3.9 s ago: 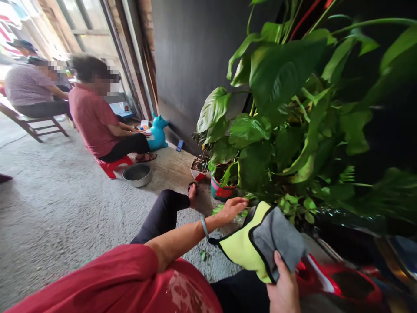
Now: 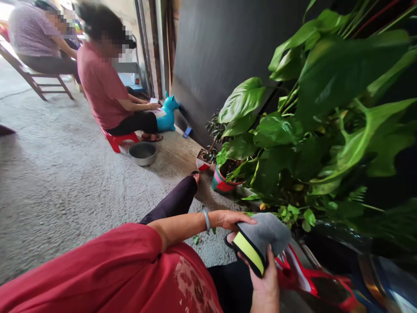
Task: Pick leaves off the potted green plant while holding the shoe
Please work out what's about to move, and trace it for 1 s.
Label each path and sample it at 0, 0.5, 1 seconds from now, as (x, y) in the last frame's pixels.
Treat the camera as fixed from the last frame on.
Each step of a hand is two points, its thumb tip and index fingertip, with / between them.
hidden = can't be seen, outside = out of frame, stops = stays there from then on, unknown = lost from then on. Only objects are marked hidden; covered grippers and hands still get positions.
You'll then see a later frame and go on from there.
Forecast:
gray and yellow shoe-like cloth: (261, 239) (265, 251) (254, 233)
left hand: (253, 220)/(256, 225) (250, 224)/(248, 228) unknown

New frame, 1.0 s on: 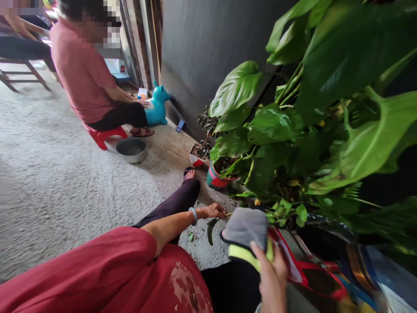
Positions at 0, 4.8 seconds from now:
gray and yellow shoe-like cloth: (248, 236) (274, 201)
right hand: (259, 236)/(268, 233) (282, 212)/(278, 206)

